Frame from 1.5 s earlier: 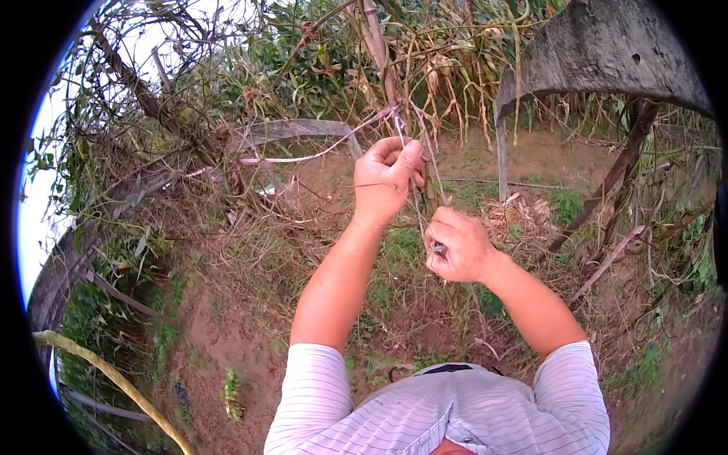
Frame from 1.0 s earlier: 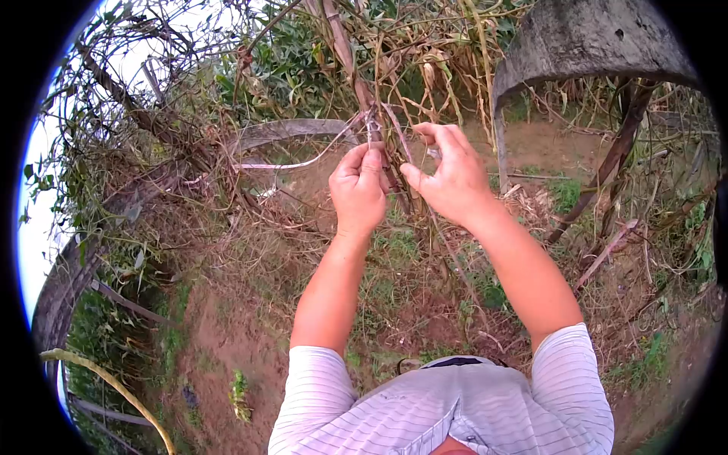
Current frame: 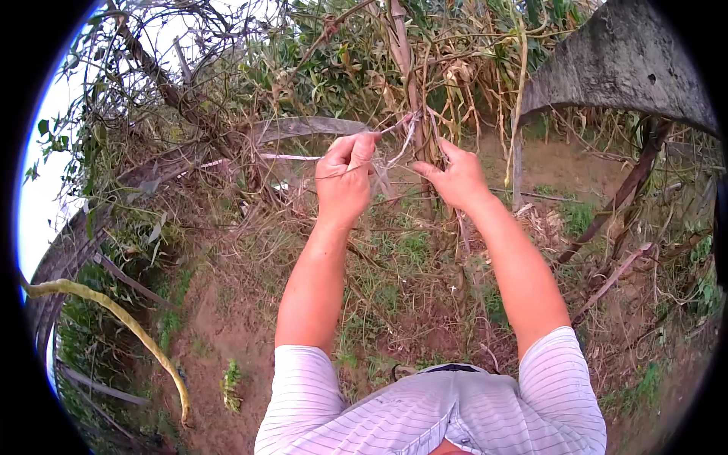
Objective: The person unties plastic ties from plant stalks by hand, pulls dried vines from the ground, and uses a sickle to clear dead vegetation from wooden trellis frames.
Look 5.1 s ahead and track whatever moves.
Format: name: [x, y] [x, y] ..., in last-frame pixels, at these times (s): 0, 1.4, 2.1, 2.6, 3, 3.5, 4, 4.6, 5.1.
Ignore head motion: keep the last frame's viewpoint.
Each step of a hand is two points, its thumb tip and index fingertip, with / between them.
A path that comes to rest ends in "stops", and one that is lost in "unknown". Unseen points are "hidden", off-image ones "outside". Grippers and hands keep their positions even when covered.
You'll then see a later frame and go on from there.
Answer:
short pale plastic tie: [398, 150] [430, 122] [422, 116] [429, 132] [426, 133] [431, 139] [421, 123] [407, 123] [420, 122]
left hand: [369, 139]/[374, 135] [425, 113]/[411, 114] [411, 101]/[410, 103] [425, 134]/[416, 132] [428, 149]/[421, 163] [423, 124]/[405, 125] [406, 133]/[408, 132] [384, 96]/[387, 101] [410, 121]/[408, 115]

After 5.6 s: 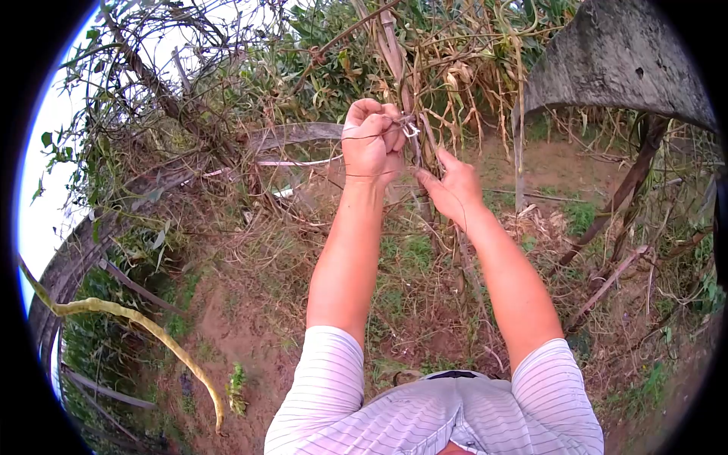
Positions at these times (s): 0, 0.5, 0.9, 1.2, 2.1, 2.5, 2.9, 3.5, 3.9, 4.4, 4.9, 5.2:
short pale plastic tie: [409, 126] [407, 125] [410, 127] [399, 134] [415, 122] [411, 124] [408, 123] [406, 122] [404, 121] [407, 124] [396, 135] [405, 128]
small metal-bladed sickle knife: hidden hidden hidden hidden hidden hidden hidden [444, 124] [461, 94] [441, 106] [431, 108] [437, 108]
left hand: [387, 115]/[379, 105] [407, 137]/[397, 114] [401, 122]/[392, 117] [364, 161]/[367, 148] [406, 129]/[396, 121] [401, 127]/[395, 127] [394, 125]/[390, 122] [400, 128]/[399, 129] [396, 137]/[401, 142] [420, 149]/[416, 141] [382, 137]/[382, 145] [395, 121]/[399, 127]
right hand: [418, 174]/[431, 150] [416, 172]/[432, 149] [418, 171]/[435, 148] [422, 168]/[443, 144] [433, 170]/[444, 141] [437, 168]/[440, 143] [433, 168]/[443, 145] [417, 128]/[429, 123] [434, 89]/[436, 97] [418, 116]/[426, 108] [415, 114]/[423, 102] [420, 113]/[424, 109]

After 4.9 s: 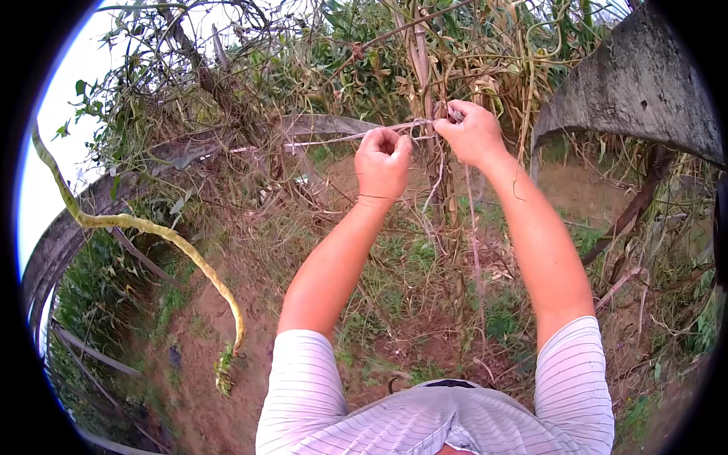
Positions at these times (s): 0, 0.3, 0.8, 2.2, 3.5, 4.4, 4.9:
short pale plastic tie: [421, 136] [430, 131] [428, 132] [430, 123] [424, 120] [416, 127] [428, 233]
small metal-bladed sickle knife: [456, 116] [462, 117] [457, 127] [469, 108] [472, 119] [493, 135] [499, 216]
left hand: [408, 136]/[407, 144] [422, 124]/[425, 129] [400, 124]/[410, 130] [428, 131]/[417, 119] [424, 117]/[412, 113] [419, 132]/[412, 122] [422, 226]/[424, 221]
right hand: [441, 120]/[449, 110] [446, 120]/[450, 116] [435, 150]/[447, 120] [442, 110]/[449, 109] [447, 128]/[443, 112] [472, 127]/[469, 124] [498, 151]/[475, 159]

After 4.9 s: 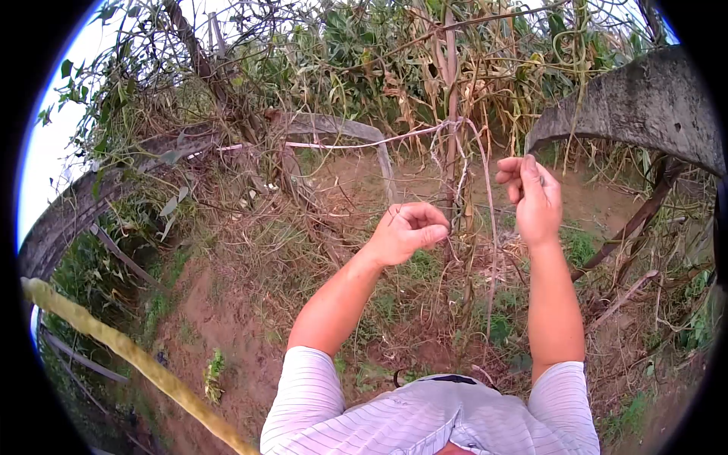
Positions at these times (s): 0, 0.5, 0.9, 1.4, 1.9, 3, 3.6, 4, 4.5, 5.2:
short pale plastic tie: [448, 240] [492, 269] [456, 366] [476, 411] [576, 376] [399, 378] outside outside outside hidden
small metal-bladed sickle knife: [522, 222] [517, 315] [502, 385] outside outside outside hidden hidden hidden hidden
left hand: [444, 232]/[443, 226] [477, 295]/[480, 296] [400, 368]/[405, 370] [473, 418]/[487, 401] [532, 431]/[531, 431] [399, 376]/[402, 369] outside outside outside unknown
right hand: [529, 156]/[502, 163] [473, 263]/[465, 262] [502, 367]/[489, 363] outside outside outside outside outside unknown

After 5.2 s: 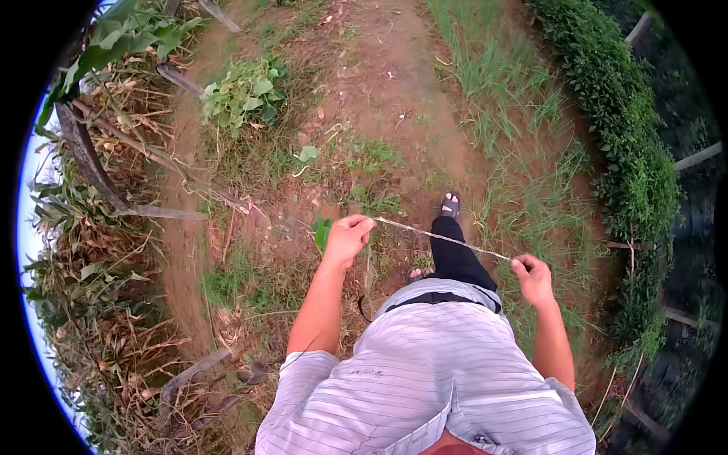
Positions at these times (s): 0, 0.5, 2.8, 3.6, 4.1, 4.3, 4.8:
short pale plastic tie: [444, 238] [383, 118] hidden hidden hidden hidden hidden
left hand: [371, 220]/[372, 225] [326, 137]/[331, 141] [361, 31]/[365, 36] [427, 11]/[429, 14] [471, 43]/[469, 44] [494, 56]/[492, 58] [512, 112]/[510, 112]
right hand: [514, 261]/[515, 266] [530, 149]/[531, 154] outside outside [326, 28]/[328, 25] [340, 48]/[340, 45] [349, 116]/[343, 115]

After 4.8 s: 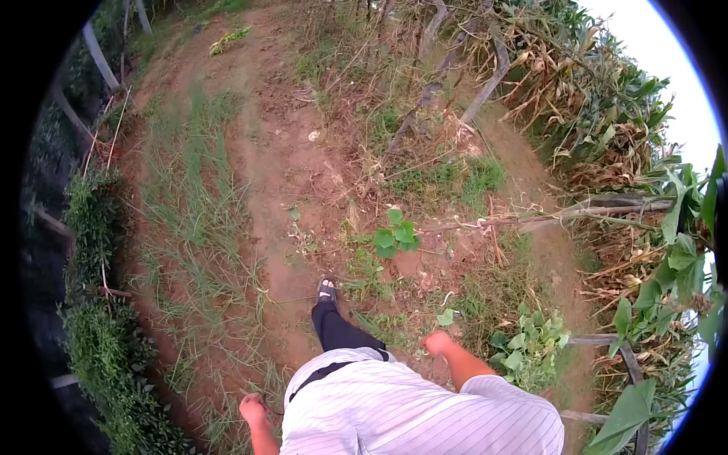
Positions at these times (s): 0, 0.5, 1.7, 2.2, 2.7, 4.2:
left hand: [256, 393]/[258, 393] [221, 291]/[223, 292] [431, 81]/[429, 81] [436, 88]/[427, 91] [431, 89]/[422, 91] [461, 153]/[458, 155]
right hand: [420, 344]/[426, 345] [380, 213]/[381, 221] [366, 267]/[362, 266] [334, 246]/[330, 246] [321, 261]/[317, 260] [496, 191]/[494, 193]

